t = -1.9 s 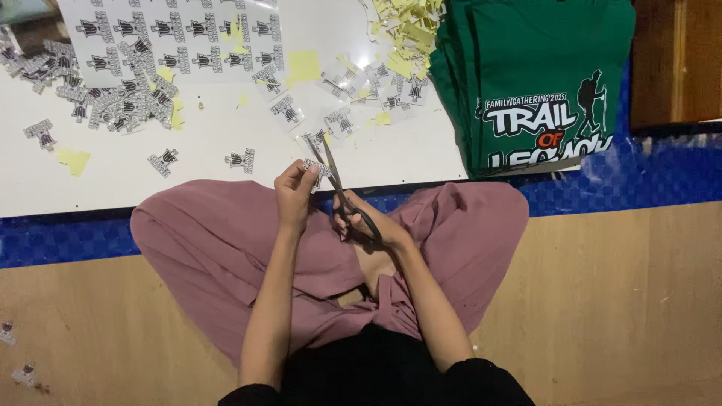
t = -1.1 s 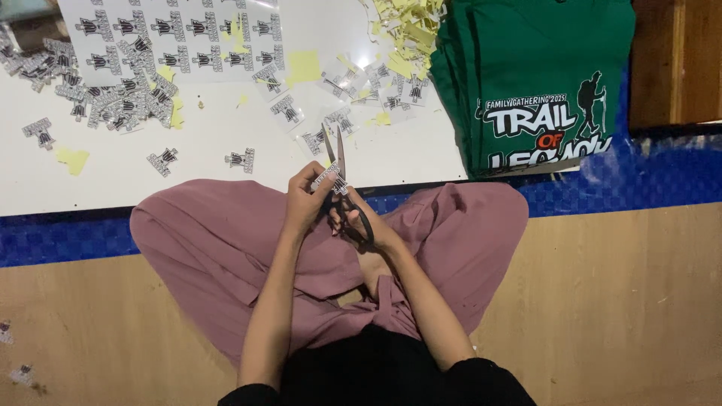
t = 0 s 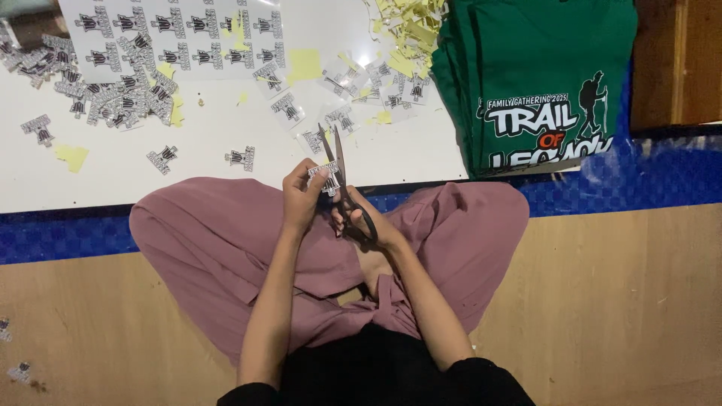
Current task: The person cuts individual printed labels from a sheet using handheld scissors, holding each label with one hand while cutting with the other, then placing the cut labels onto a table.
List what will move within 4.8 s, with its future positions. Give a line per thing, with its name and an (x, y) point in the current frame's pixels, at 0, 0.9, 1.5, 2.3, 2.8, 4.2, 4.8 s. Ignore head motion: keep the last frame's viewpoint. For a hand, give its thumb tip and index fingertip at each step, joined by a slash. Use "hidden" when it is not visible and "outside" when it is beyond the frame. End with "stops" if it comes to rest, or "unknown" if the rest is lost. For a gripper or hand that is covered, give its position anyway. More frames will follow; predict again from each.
black-handled scissors: (343, 191) (344, 192) (344, 191) (344, 187) (343, 187) (338, 192) (381, 169)
small printed label: (324, 177) (324, 179) (324, 178) (325, 178) (327, 177) (313, 170) (338, 181)
left hand: (327, 170)/(322, 182) (328, 171)/(322, 182) (327, 171)/(322, 183) (333, 172)/(325, 183) (335, 173)/(329, 182) (312, 161)/(309, 170) (352, 178)/(344, 178)
right hand: (356, 216)/(326, 205) (358, 217)/(325, 203) (359, 216)/(327, 205) (358, 218)/(323, 204) (355, 216)/(324, 191) (350, 217)/(322, 209) (350, 190)/(367, 176)

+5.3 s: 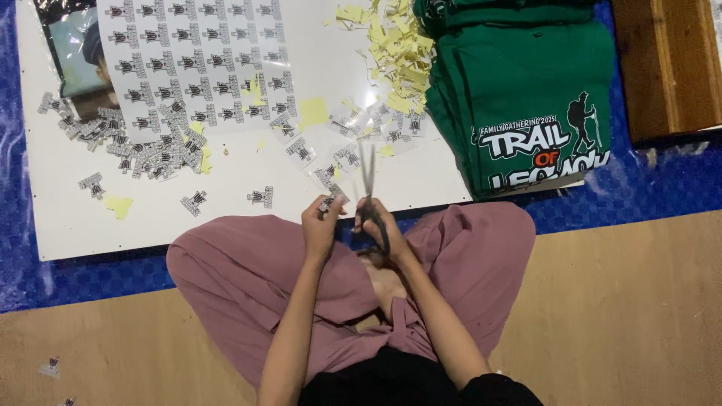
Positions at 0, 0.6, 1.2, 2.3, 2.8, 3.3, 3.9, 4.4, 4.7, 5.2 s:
black-handled scissors: (369, 201) (348, 214) stops
right hand: (361, 222)/(357, 208) (345, 236)/(337, 222) (347, 237)/(337, 224) (357, 243)/(338, 221) (358, 238)/(339, 222) stops

